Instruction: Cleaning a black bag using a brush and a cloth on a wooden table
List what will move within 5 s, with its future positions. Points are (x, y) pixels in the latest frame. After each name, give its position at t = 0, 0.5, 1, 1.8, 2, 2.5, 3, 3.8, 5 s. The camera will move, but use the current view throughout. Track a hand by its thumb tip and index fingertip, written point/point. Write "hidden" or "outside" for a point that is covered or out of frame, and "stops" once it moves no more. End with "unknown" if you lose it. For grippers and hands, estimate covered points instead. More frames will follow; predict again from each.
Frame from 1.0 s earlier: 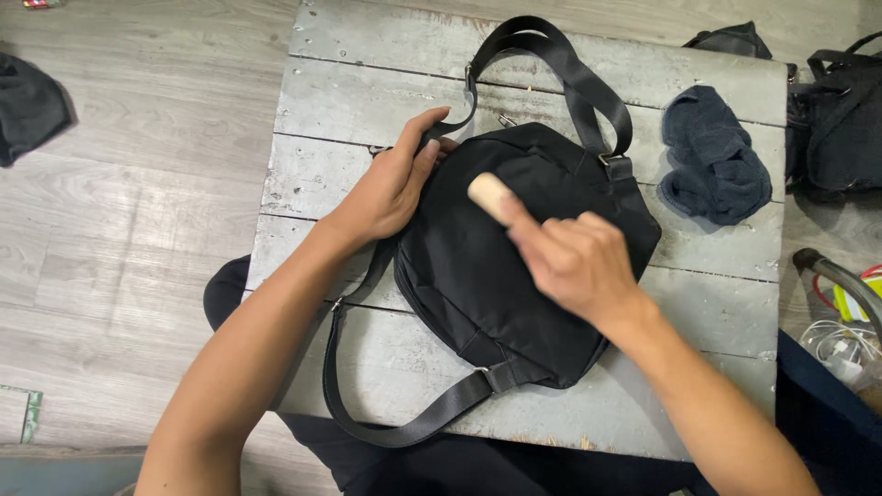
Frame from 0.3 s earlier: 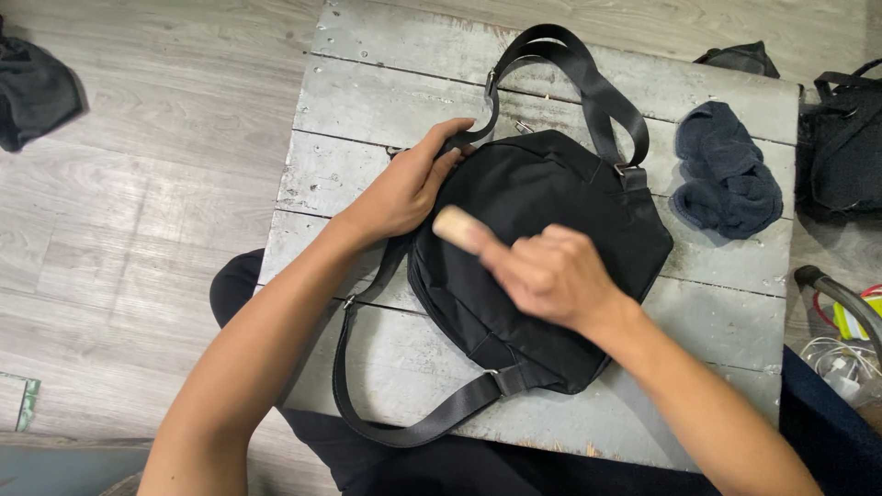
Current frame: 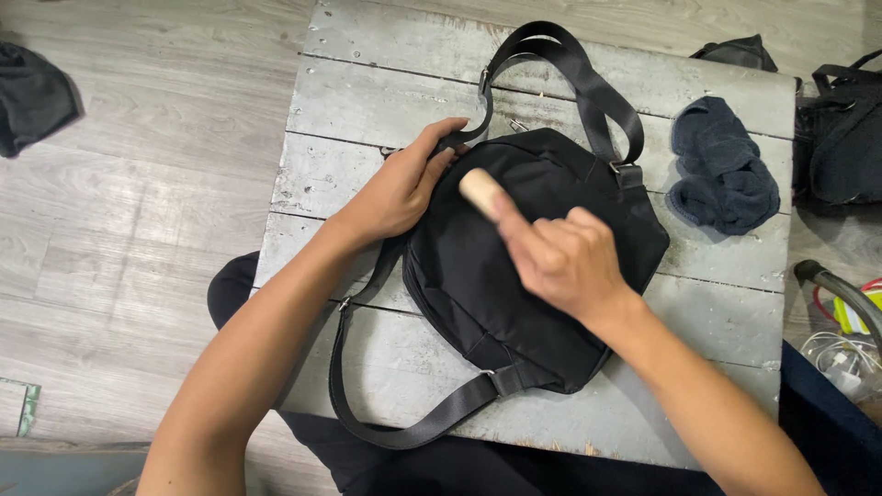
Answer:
wooden cleaning brush: (491, 201) (463, 236) (446, 241) (482, 221) (477, 237) (489, 222) (517, 221) (523, 244) (577, 195)
left hand: (448, 150)/(468, 117) (448, 148)/(471, 119) (447, 149)/(469, 120) (448, 150)/(468, 121) (449, 150)/(470, 119) (452, 158)/(468, 121) (469, 177)/(469, 119) (467, 184)/(432, 182) (436, 191)/(472, 183)
right hand: (510, 233)/(490, 201) (491, 254)/(463, 230) (469, 266)/(446, 238) (509, 241)/(486, 215) (503, 267)/(480, 242) (515, 249)/(492, 221) (535, 250)/(515, 214) (545, 274)/(527, 240) (591, 233)/(581, 194)

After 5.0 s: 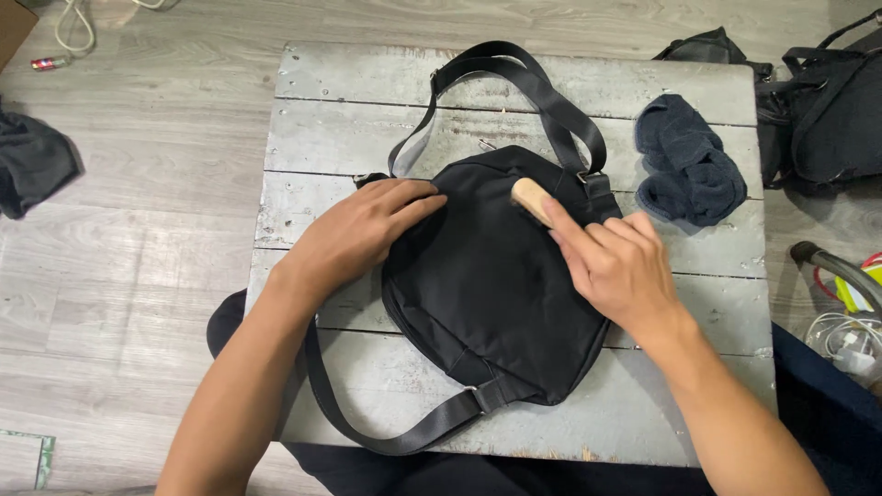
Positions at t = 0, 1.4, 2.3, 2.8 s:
wooden cleaning brush: (542, 205) (492, 265) (477, 301) (470, 334)
black shoulder bag with strap: (502, 274) (504, 279) (483, 267) (485, 266)
left hand: (405, 214)/(439, 204) (451, 227)/(469, 186) (460, 237)/(445, 172) (464, 242)/(441, 166)
right hand: (560, 240)/(544, 204) (516, 293)/(491, 267) (505, 322)/(480, 305) (496, 345)/(471, 328)

